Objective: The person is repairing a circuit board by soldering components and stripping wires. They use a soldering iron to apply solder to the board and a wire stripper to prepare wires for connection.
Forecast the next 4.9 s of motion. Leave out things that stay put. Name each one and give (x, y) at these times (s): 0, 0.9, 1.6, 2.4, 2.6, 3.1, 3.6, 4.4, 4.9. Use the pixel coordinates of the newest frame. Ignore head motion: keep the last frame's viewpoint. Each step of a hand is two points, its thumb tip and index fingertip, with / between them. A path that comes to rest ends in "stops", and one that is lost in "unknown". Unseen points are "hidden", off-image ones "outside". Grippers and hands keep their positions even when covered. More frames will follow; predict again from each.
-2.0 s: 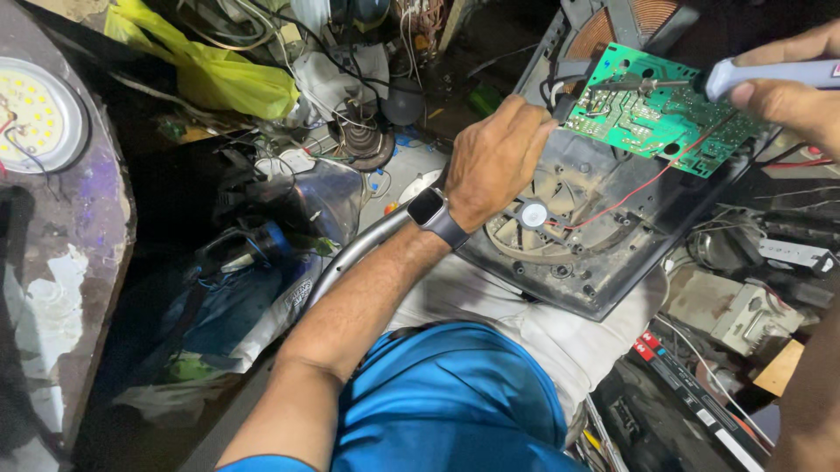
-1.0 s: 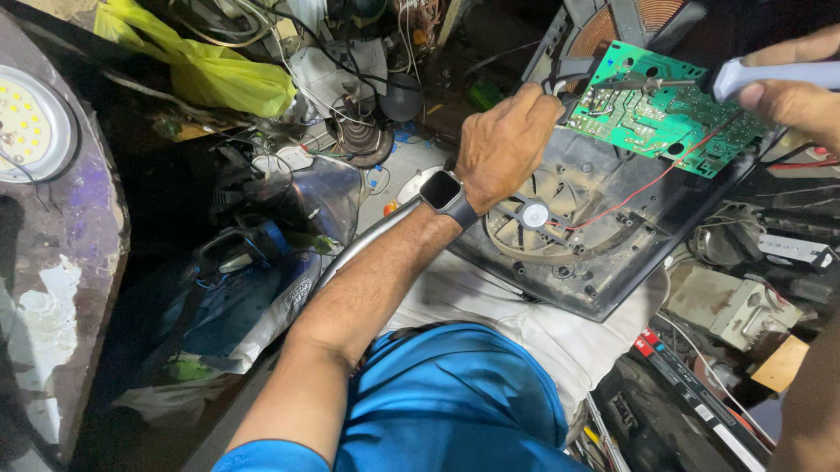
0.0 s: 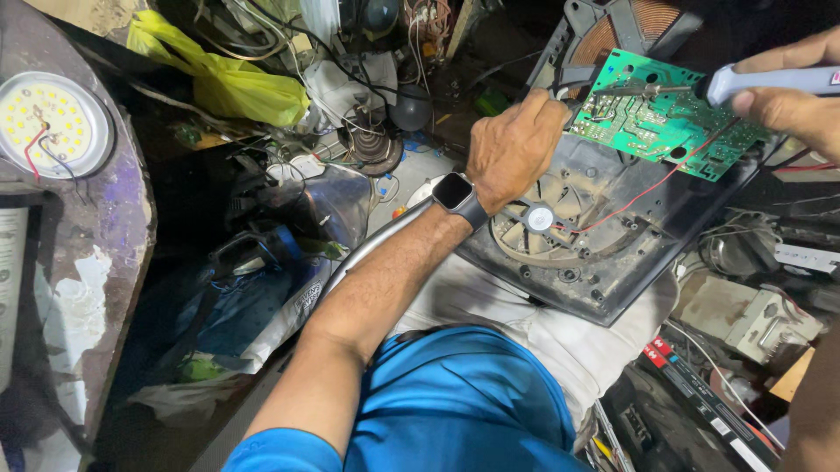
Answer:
grey-handled soldering iron: (738, 85) (719, 86) (726, 83) (706, 82) (736, 76) (750, 94) (757, 98) (792, 115) (796, 248)
left hand: (563, 123)/(557, 116) (555, 120)/(562, 106) (573, 108)/(566, 102) unknown
right hand: (737, 109)/(731, 94) (723, 112)/(720, 89) (723, 111)/(710, 103) (716, 107)/(687, 84) (760, 105)/(747, 79) (739, 118)/(736, 90) (766, 124)/(751, 104) (799, 145)/(793, 160) (817, 294)/(798, 280)

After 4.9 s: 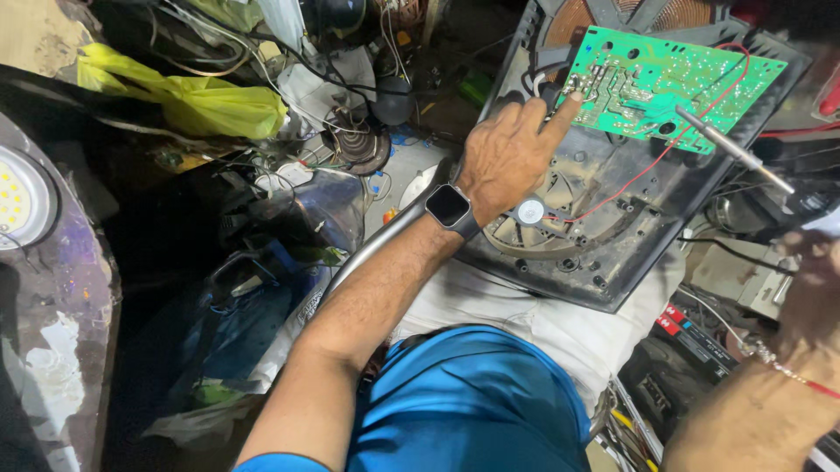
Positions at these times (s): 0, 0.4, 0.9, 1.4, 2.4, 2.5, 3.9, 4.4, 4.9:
grey-handled soldering iron: (807, 210) (794, 271) (754, 284) (793, 305) hidden hidden hidden hidden hidden
open induction cooktop base with green circuit board and fan: (614, 157) (614, 157) (614, 157) (614, 157) (614, 157) (614, 157) (605, 157) (612, 165) (651, 180)
left hand: (539, 154)/(575, 95) (549, 149)/(590, 99) (543, 114)/(532, 109) (538, 110)/(519, 107) (499, 103)/(479, 99) (490, 109)/(470, 111) (458, 101)/(446, 126) (473, 108)/(455, 122) (478, 121)/(471, 95)
right hand: (833, 258)/(811, 244) (812, 317)/(799, 293) (772, 316)/(765, 301) (814, 347)/(792, 332) outside outside (658, 250)/(639, 250) (649, 246)/(634, 245) (712, 257)/(707, 249)

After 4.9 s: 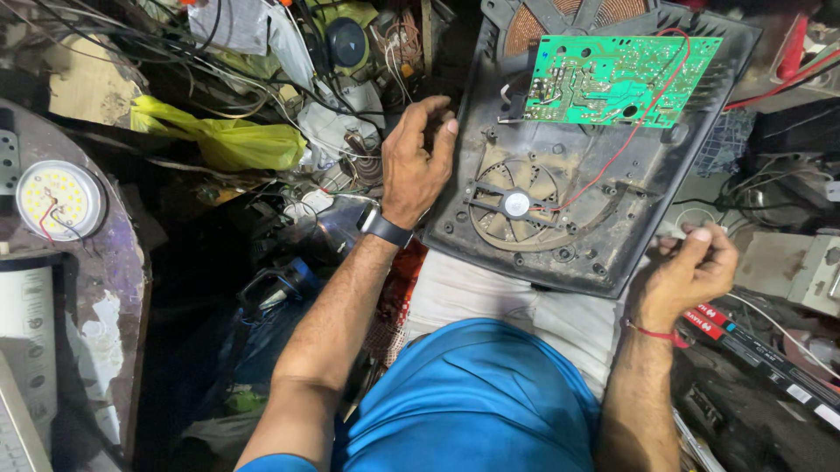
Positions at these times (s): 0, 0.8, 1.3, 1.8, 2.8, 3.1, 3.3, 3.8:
left hand: (449, 122)/(441, 101) (325, 121)/(299, 116) (209, 106)/(158, 92) (72, 88)/outside (330, 136)/(321, 129) (477, 144)/(470, 135) (521, 151)/(517, 141) (550, 132)/(546, 120)

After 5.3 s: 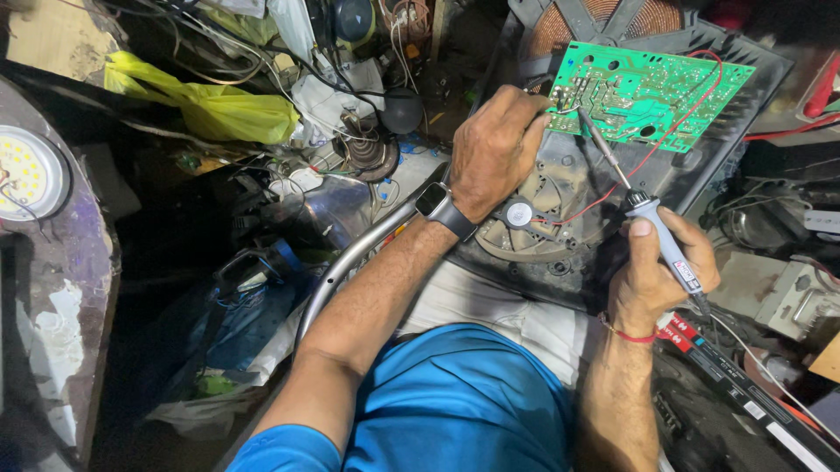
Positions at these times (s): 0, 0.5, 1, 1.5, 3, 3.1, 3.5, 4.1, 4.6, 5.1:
grey-handled soldering iron: (646, 214) (646, 213) (645, 212) (647, 207) (679, 218) (664, 207) (679, 163) (675, 123) (691, 66) (698, 71)
left hand: (545, 121)/(545, 103) (555, 126)/(557, 112) (553, 131)/(565, 113) (564, 120)/(563, 108) (554, 140)/(549, 109) (546, 136)/(538, 106) (540, 131)/(535, 115) (542, 128)/(530, 115) stops
right hand: (643, 223)/(663, 214) (640, 219)/(660, 212) (639, 218)/(661, 210) (642, 212)/(662, 207) (682, 227)/(690, 214) (669, 219)/(681, 206) (672, 168)/(688, 159) (650, 122)/(673, 110) (675, 81)/(677, 67) (687, 87)/(693, 72)

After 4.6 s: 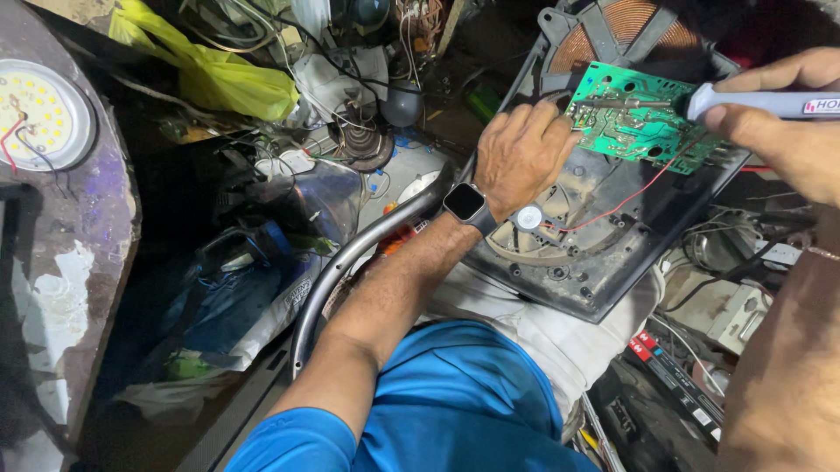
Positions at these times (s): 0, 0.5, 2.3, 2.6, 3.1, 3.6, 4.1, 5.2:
grey-handled soldering iron: (715, 102) (722, 108) hidden hidden hidden outside hidden hidden
open induction cooktop base with green circuit board and fan: (608, 170) (608, 170) (570, 178) (571, 156) (601, 167) (576, 172) (575, 185) (626, 168)
red and black multimeter probes with leads: hidden hidden hidden hidden hidden (772, 152) hidden outside
left hand: (579, 141)/(565, 127) (576, 141)/(563, 131) (543, 263)/(550, 254) (542, 256)/(538, 251) (551, 285)/(551, 275) (533, 294)/(545, 283) (586, 280)/(588, 270) (577, 311)/(610, 292)
right hand: (713, 115)/(713, 102) (726, 122)/(730, 109) (823, 329)/(813, 325) outside (802, 216)/(803, 211) (684, 183)/(709, 167) (660, 211)/(653, 211) outside/(839, 195)

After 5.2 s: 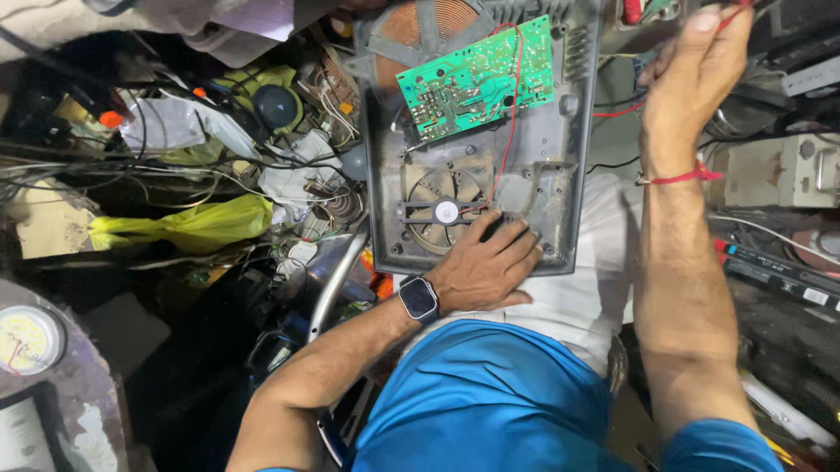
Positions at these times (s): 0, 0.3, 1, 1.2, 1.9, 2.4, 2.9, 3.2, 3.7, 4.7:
open induction cooktop base with green circuit board and fan: (475, 142) (475, 146) (473, 147) (471, 209) stops
red and black multimeter probes with leads: (728, 20) (699, 88) (800, 244) (735, 239) (634, 226) (682, 313) (655, 264) (634, 258) (605, 248) (594, 245)
left hand: (523, 278)/(537, 246) (516, 282)/(527, 260) (521, 287)/(528, 256) (555, 291)/(553, 235) (608, 189)/(610, 191) (501, 253)/(499, 246) (526, 272)/(520, 268) (518, 246)/(526, 225) (515, 252)/(520, 242) (504, 246)/(506, 239)
right hand: (706, 27)/(685, 43) (671, 106)/(684, 121) (778, 155)/(776, 174) (803, 158)/(779, 180) (587, 266)/(591, 258) (666, 278)/(671, 274) (656, 267)/(666, 259) (631, 254)/(639, 255) (589, 240)/(607, 239) (573, 246)/(598, 244)

